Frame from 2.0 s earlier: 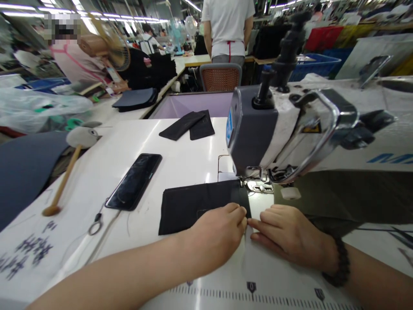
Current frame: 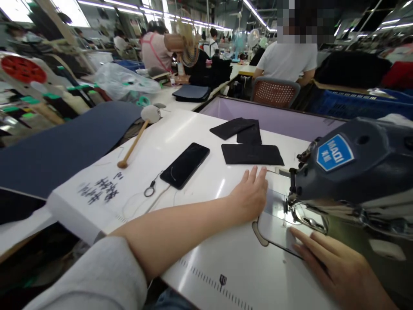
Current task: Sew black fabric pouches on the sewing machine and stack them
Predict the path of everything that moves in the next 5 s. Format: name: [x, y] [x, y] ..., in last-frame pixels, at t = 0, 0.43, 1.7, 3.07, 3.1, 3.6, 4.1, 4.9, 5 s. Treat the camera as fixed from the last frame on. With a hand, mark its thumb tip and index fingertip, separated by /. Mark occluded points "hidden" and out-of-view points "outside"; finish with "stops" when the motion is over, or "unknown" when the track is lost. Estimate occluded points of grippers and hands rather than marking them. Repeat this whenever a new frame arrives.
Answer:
black fabric pouch with olive inside: hidden [364, 261] hidden [279, 255] [279, 255] [273, 252] [273, 252] [272, 250] [270, 250]
left hand: [263, 195]/[265, 182] [270, 217]/[268, 216] [304, 262]/[336, 251] [227, 225]/[223, 235] [226, 226]/[223, 235] [222, 233]/[231, 223] [222, 232]/[229, 218] [222, 227]/[229, 215] [222, 227]/[230, 215]
right hand: [301, 251]/[291, 232] [382, 260]/[378, 266] unknown

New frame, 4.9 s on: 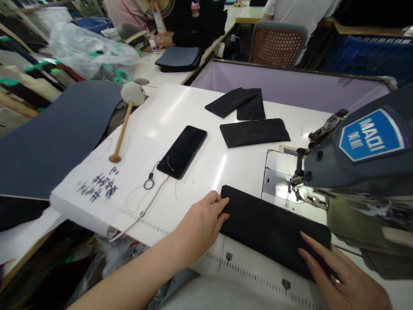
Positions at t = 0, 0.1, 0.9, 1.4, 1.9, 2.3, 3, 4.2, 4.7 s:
black fabric pouch with olive inside: [274, 230] [272, 230] [267, 225] [267, 225] [267, 224] [267, 225] [268, 222] [277, 186] [278, 178]
left hand: [225, 212]/[232, 200] [225, 212]/[232, 200] [229, 209]/[232, 201] [230, 211]/[232, 200] [231, 210]/[231, 200] [231, 208]/[228, 201] [273, 240]/[267, 211] [280, 204]/[277, 180] [286, 205]/[288, 191]
right hand: [307, 255]/[301, 236] [308, 253]/[301, 235] [310, 244]/[300, 229] [309, 243]/[302, 229] [309, 241]/[301, 229] [310, 241]/[306, 232] [274, 242]/[278, 214] [305, 238]/[294, 227] [302, 230]/[292, 213]

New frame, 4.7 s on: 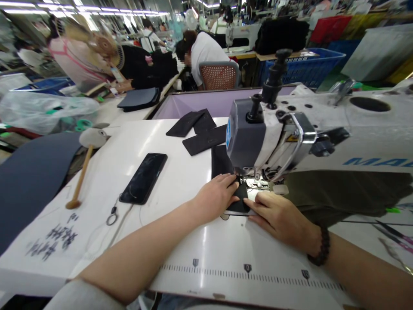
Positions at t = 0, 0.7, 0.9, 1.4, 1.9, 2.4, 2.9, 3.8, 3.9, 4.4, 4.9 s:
black fabric pouch with olive inside: [227, 177] [228, 172] [228, 172] [225, 174] [224, 162] [223, 156] [204, 197] [205, 192] [206, 188] [206, 177] [206, 174]
left hand: [239, 198]/[239, 185] [238, 195]/[239, 184] [238, 194]/[239, 183] [239, 208]/[235, 209] [237, 195]/[235, 195] [238, 187]/[236, 187] [241, 215]/[236, 211] [237, 212]/[238, 211] [236, 208]/[237, 207] [235, 195]/[240, 191] [236, 192]/[241, 189]
right hand: [249, 214]/[244, 203] [249, 214]/[244, 201] [249, 213]/[243, 201] [248, 218]/[245, 211] [247, 206]/[243, 192] [247, 204]/[243, 190] [251, 207]/[245, 198] [249, 213]/[245, 205] [249, 210]/[244, 200] [249, 206]/[244, 193] [249, 205]/[244, 193]

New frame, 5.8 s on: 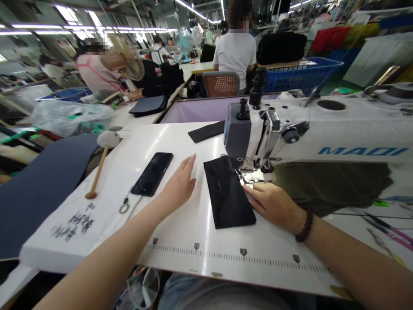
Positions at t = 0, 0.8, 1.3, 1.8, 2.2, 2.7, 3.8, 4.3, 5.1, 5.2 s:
black fabric pouch with olive inside: [228, 191] [227, 174] [227, 172] [227, 171] [226, 171] [224, 166] [223, 155] [205, 185] stops
left hand: [197, 179]/[200, 158] [238, 192]/[236, 184] [237, 187]/[238, 178] [236, 186]/[238, 179] [236, 188]/[236, 186] [236, 193]/[236, 195] [236, 182]/[235, 181] [232, 206]/[232, 206] [234, 209]/[233, 210] [233, 205]/[235, 206]
right hand: [251, 199]/[244, 191] [250, 197]/[244, 194] [249, 196]/[243, 189] [249, 196]/[242, 189] [248, 198]/[244, 193] [246, 201]/[243, 194] [245, 197]/[241, 185] [247, 198]/[243, 190] [245, 207]/[243, 203] [246, 205]/[243, 199]

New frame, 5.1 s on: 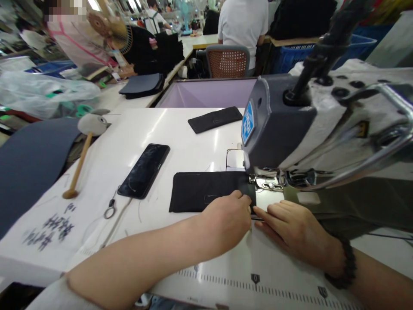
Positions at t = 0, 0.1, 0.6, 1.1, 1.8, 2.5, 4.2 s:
black fabric pouch with olive inside: [211, 191] [211, 189] [212, 175] [212, 169] [200, 164] [206, 105] hidden
left hand: [243, 220]/[242, 221] [243, 215]/[243, 215] [244, 197]/[248, 193] [244, 190]/[247, 187] [219, 177]/[221, 180] [217, 165]/[228, 148] [211, 226]/[220, 207]
right hand: [259, 222]/[254, 214] [260, 219]/[255, 209] [259, 209]/[254, 197] [259, 209]/[254, 197] [263, 210]/[255, 201] [262, 213]/[256, 201] [326, 209]/[317, 209]

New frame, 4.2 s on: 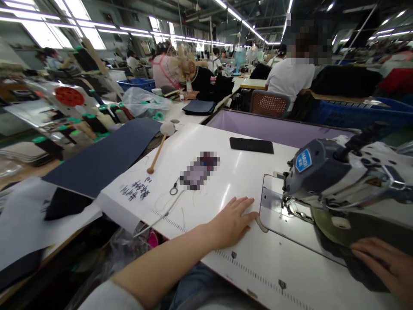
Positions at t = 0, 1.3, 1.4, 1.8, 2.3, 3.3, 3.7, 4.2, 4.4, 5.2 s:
olive and black fabric piece with label: [358, 245] [300, 281] [280, 264] [276, 229] [259, 243] [272, 267] [274, 252] [273, 228] [272, 228] [270, 228]
left hand: [250, 227]/[259, 214] [252, 259]/[267, 271] [237, 246]/[253, 257] [226, 222]/[239, 225] [228, 244]/[240, 243] [224, 292]/[245, 262] [226, 246]/[243, 248] [233, 210]/[235, 193] [234, 213]/[242, 208] [233, 210]/[239, 208]
right hand: [358, 253]/[348, 252] outside outside [311, 253]/[309, 236] [307, 269]/[305, 235] outside/[314, 299] [337, 284]/[322, 276] [313, 256]/[319, 237] [310, 256]/[304, 244] [304, 250]/[301, 240]

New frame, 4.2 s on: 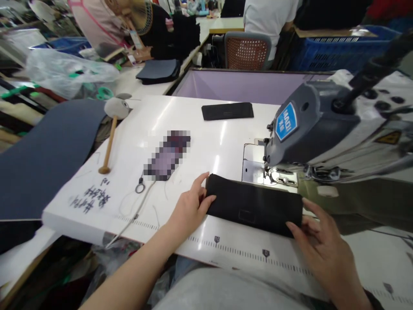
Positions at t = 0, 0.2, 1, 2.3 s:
olive and black fabric piece with label: [254, 205] [252, 205] [250, 204] [245, 201]
left hand: [209, 196]/[210, 176] [210, 199]/[219, 190] [209, 195]/[217, 190] [212, 192]/[216, 188]
right hand: [292, 223]/[299, 202] [290, 223]/[285, 212] [285, 218]/[282, 207] [285, 213]/[278, 204]

